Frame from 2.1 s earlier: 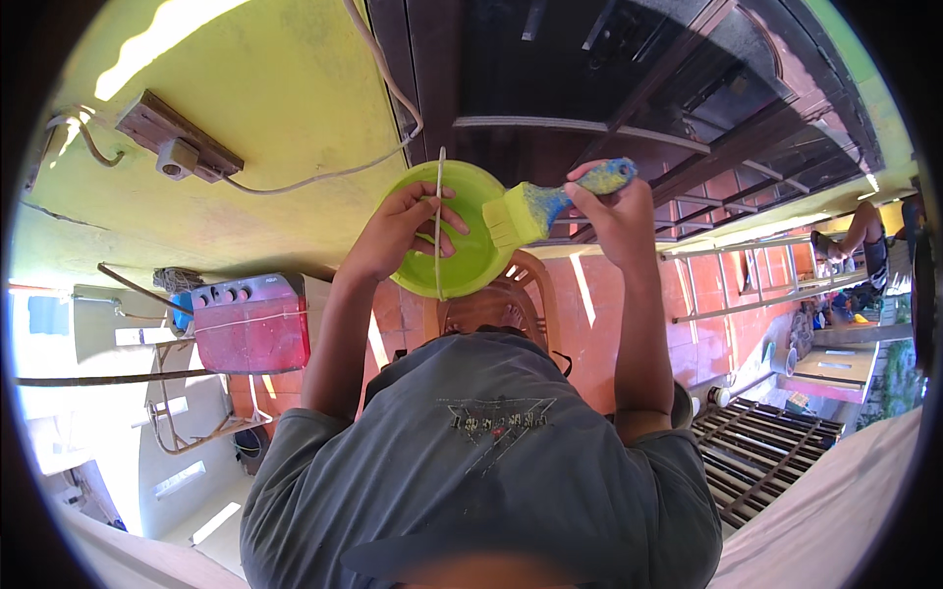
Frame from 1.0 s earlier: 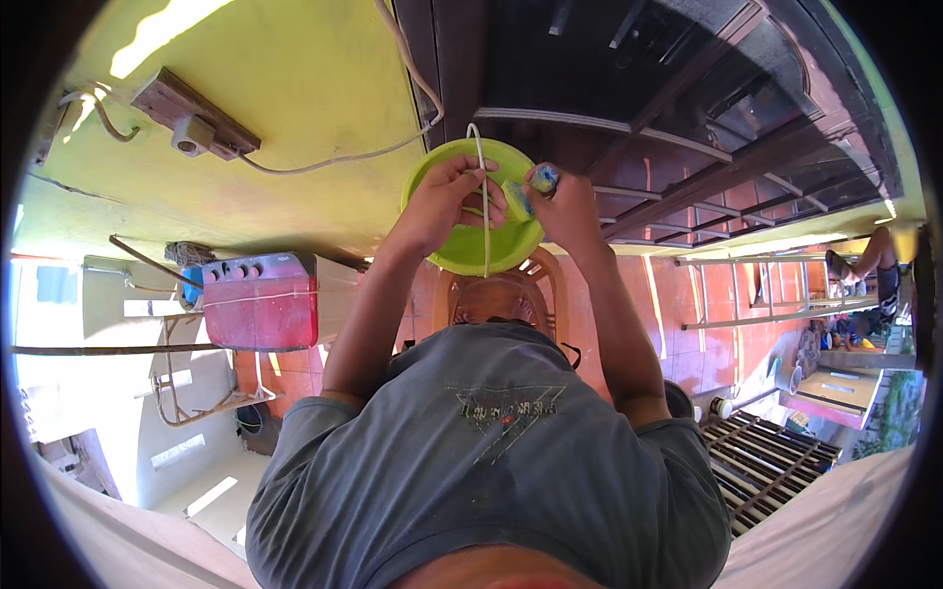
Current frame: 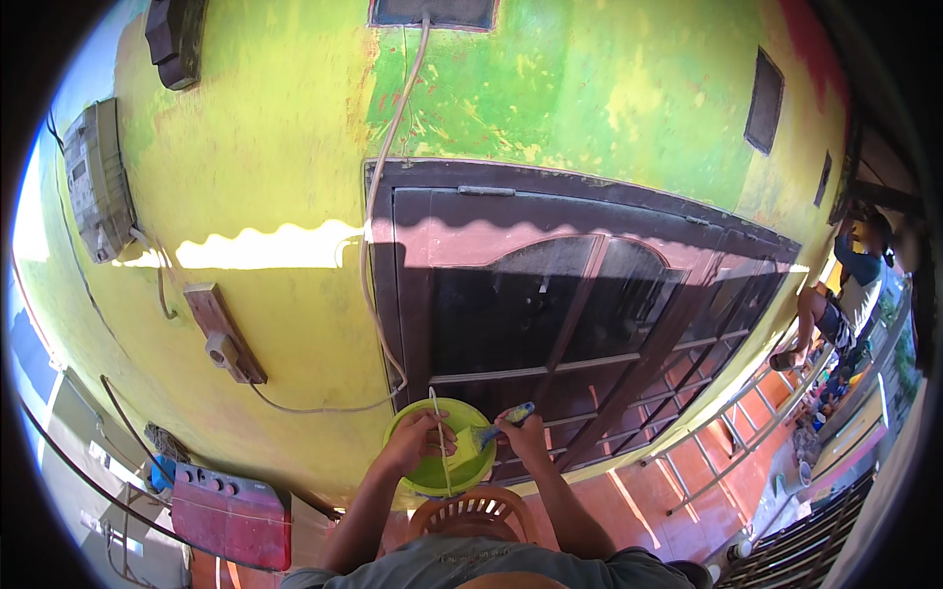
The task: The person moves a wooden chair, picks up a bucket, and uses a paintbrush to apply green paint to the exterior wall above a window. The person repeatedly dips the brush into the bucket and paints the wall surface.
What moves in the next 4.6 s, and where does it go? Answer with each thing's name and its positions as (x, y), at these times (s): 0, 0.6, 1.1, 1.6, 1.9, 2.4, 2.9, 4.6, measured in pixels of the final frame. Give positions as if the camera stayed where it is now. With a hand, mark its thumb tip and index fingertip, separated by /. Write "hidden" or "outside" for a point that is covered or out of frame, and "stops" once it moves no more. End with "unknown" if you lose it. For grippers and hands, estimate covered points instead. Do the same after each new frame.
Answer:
green paint bucket: (441, 448) (429, 442) (439, 444) (441, 443) (433, 440) (436, 444) (442, 447) (427, 470)
blue-handled paintbrush: (488, 433) (537, 399) (602, 290) outside (627, 47) (625, 87) (620, 132) (535, 191)
left hand: (438, 415)/(445, 418) (420, 408)/(435, 407) (430, 411)/(444, 412) (435, 409)/(445, 408) (425, 406)/(435, 406) (429, 411)/(438, 412) (436, 417)/(445, 419) (426, 440)/(434, 444)
right hand: (498, 421)/(499, 419) (564, 398)/(562, 398) (643, 295)/(640, 286) outside (645, 46)/(643, 36) outside (634, 130)/(629, 118) (552, 230)/(531, 211)

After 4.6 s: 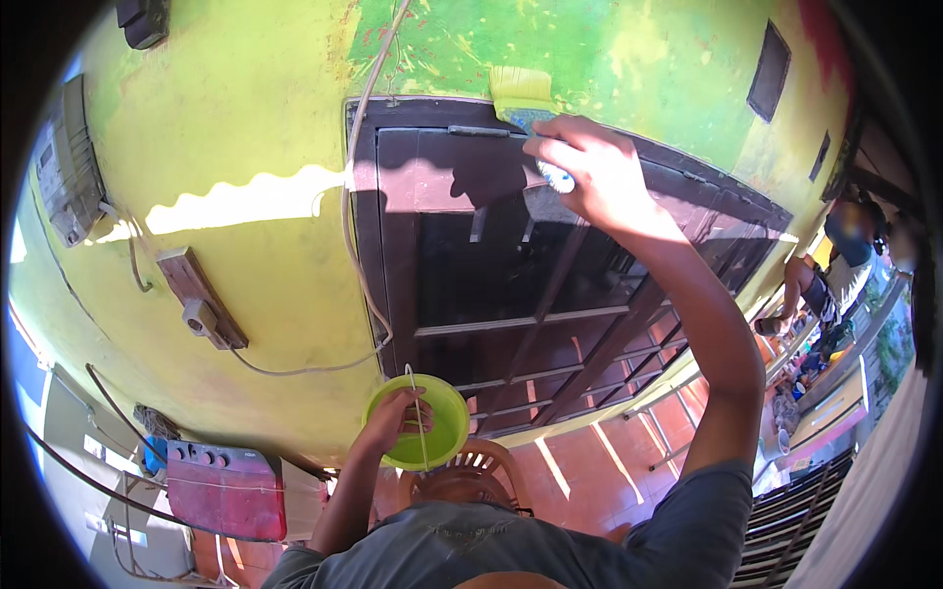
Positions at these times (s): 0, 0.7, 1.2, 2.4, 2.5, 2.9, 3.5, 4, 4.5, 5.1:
green paint bucket: (417, 423) (407, 421) (405, 422) (399, 427) (402, 427) (407, 425) (422, 421) (448, 417) (501, 411) (553, 396)
blue-handled paintbrush: (533, 125) (541, 72) (480, 76) (439, 130) (446, 136) (646, 12) (677, 13) (637, 179) (622, 420) (643, 409)
left hand: (414, 391)/(423, 395) (403, 387)/(411, 394) (402, 388)/(409, 394) (394, 393)/(401, 399) (396, 394)/(403, 399) (402, 393)/(411, 395) (414, 390)/(423, 392) (437, 387)/(444, 390) (484, 383)/(487, 388) (547, 367)/(549, 375)
right hand: (551, 167)/(530, 146) (564, 100)/(546, 82) (495, 77)/(479, 62) (465, 172)/(435, 156) (479, 169)/(456, 154) (658, 31)/(658, 17) (682, 18)/(682, 7) (646, 216)/(646, 202) (636, 423)/(636, 423) (658, 419)/(657, 420)

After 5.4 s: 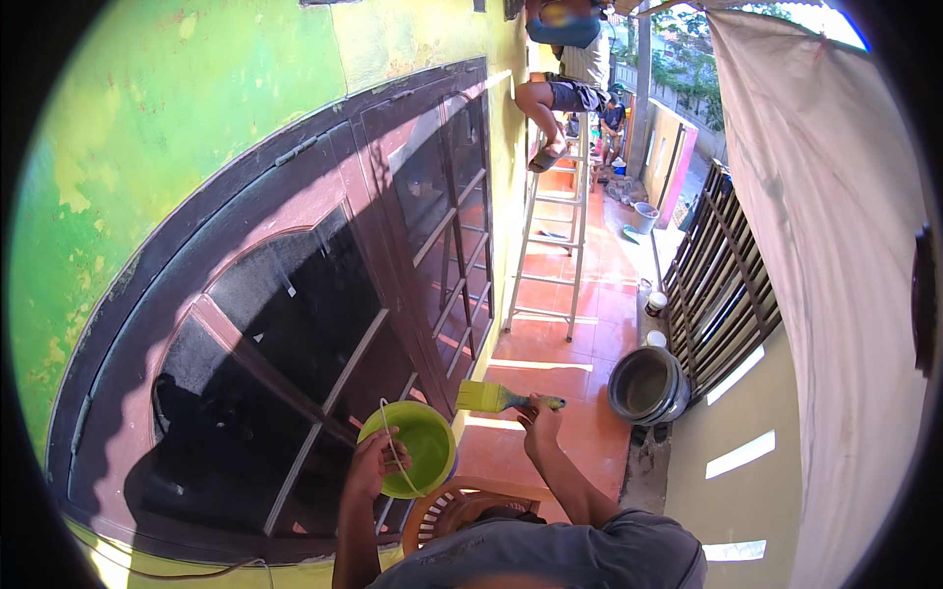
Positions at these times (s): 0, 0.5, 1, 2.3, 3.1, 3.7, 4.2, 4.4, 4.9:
green paint bucket: (408, 449) (425, 440) (447, 401) (464, 393) (487, 381) (493, 376) (487, 394) (495, 400) (491, 416)
blue-handled paintbrush: (508, 399) (527, 376) (516, 328) (456, 373) (511, 372) (501, 371) (500, 382) (507, 389) (502, 410)
left hand: (382, 436)/(395, 432) (399, 420)/(411, 415) (426, 385)/(432, 382) (451, 350)/(466, 351) (472, 351)/(482, 354) (470, 349)/(480, 349) (474, 363)/(483, 364) (473, 371)/(482, 373) (470, 390)/(480, 390)
right hand: (533, 396)/(533, 394) (553, 374)/(553, 372) (539, 308)/(536, 309) (459, 400)/(452, 385) (509, 366)/(512, 365) (494, 378)/(497, 371) (499, 392)/(499, 384) (500, 397)/(500, 389) (497, 414)/(498, 402)

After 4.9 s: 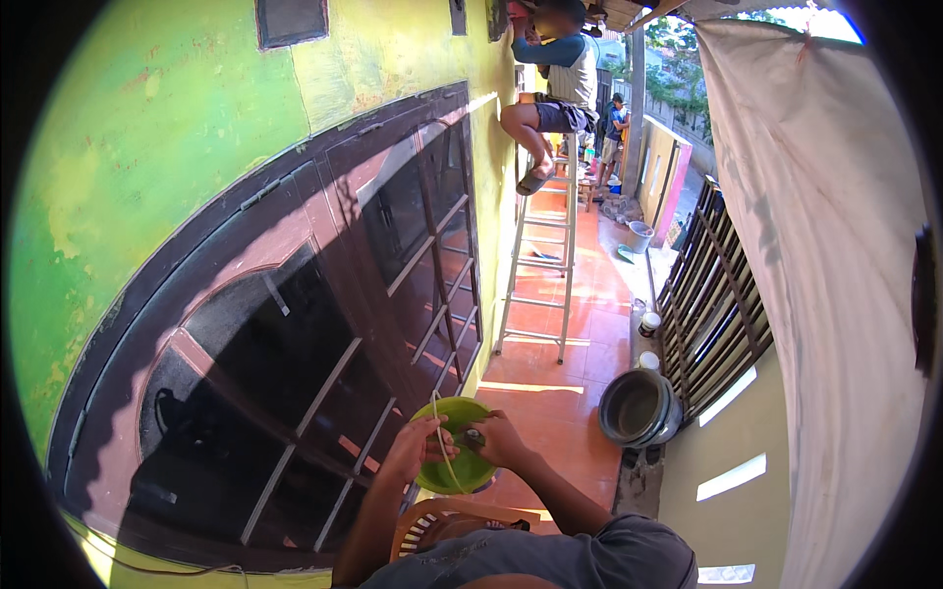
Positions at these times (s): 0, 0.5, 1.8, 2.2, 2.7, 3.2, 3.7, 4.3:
green paint bucket: (454, 446) (399, 488) (373, 509) (375, 511) (338, 533) (334, 581) stops
blue-handled paintbrush: (469, 439) (433, 461) (453, 413) (378, 331) hidden hidden hidden (45, 188)
left hand: (433, 420)/(444, 420) (379, 454)/(396, 451) (343, 474)/(364, 465) (341, 486)/(358, 483) (334, 523)/(333, 524) (314, 566)/(308, 562) stops
right hand: (464, 443)/(465, 431) (427, 470)/(427, 462) (488, 405)/(483, 413) (418, 317)/(409, 324) unknown

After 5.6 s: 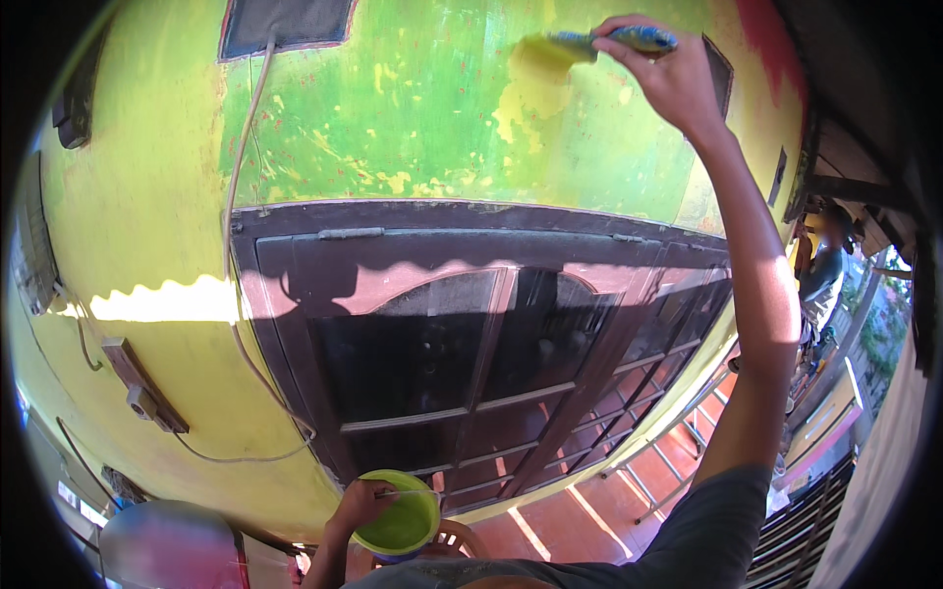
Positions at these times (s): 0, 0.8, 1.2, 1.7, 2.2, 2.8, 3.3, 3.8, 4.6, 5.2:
green paint bucket: (393, 514) (386, 513) (385, 515) (375, 515) (369, 520) (374, 520) (380, 518) (391, 515) stops
blue-handled paintbrush: (589, 46) (533, 148) (516, 198) (513, 96) (473, 217) (483, 229) (599, 92) (566, 194) (592, 35) hidden
left hand: (397, 498)/(394, 491) (390, 501)/(387, 495) (385, 503)/(383, 497) (380, 506)/(377, 499) (373, 508)/(370, 502) (377, 510)/(375, 503) (382, 506)/(379, 501) (391, 502)/(388, 497) (393, 500)/(388, 494) (387, 494)/(383, 488)
right hand: (600, 46)/(603, 39) (538, 147)/(538, 134) (536, 225)/(520, 221) (516, 113)/(517, 102) (489, 225)/(479, 213) (510, 242)/(495, 230) (609, 107)/(608, 97) (577, 197)/(574, 184) (605, 21)/(609, 16) outside

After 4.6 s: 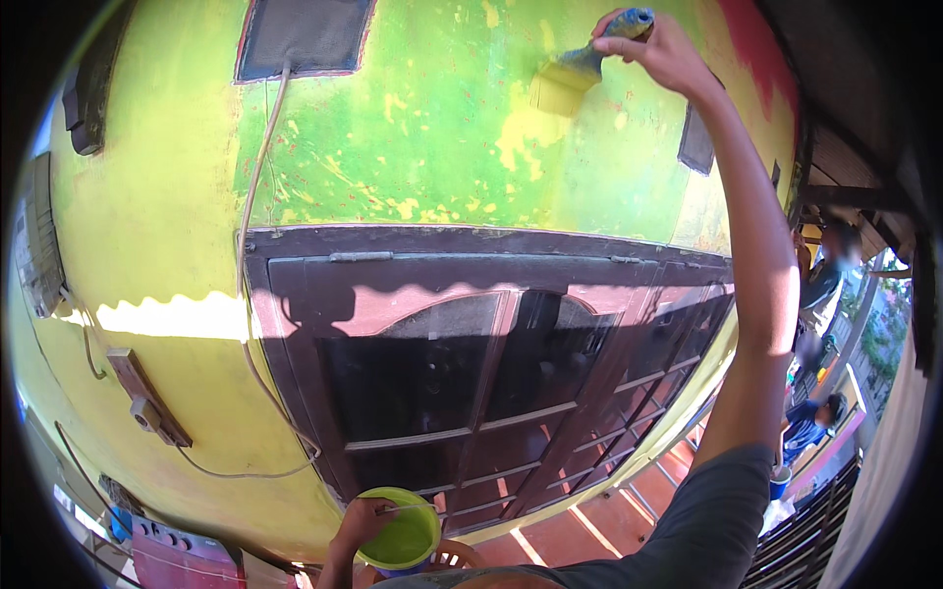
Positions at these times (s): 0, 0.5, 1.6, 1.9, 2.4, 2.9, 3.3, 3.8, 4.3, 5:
green paint bucket: (395, 530) (390, 525) (393, 511) (388, 508) (393, 515) (393, 518) (399, 512) (405, 521) (404, 512) (426, 510)
blue-handled paintbrush: (588, 60) hidden hidden outside outside (614, 45) (615, 84) (614, 129) (612, 179) (598, 262)
left hand: (397, 514)/(392, 508) (392, 508)/(388, 502) (398, 494)/(396, 487) (395, 493)/(394, 485) (399, 499)/(396, 490) (399, 500)/(397, 493) (406, 495)/(403, 489) (407, 504)/(401, 497) (408, 501)/(405, 495) (422, 492)/(416, 492)
right hand: (600, 46)/(603, 41) outside outside outside outside (628, 57)/(628, 48) (633, 77)/(631, 71) outside (634, 174)/(631, 164) (616, 293)/(609, 283)

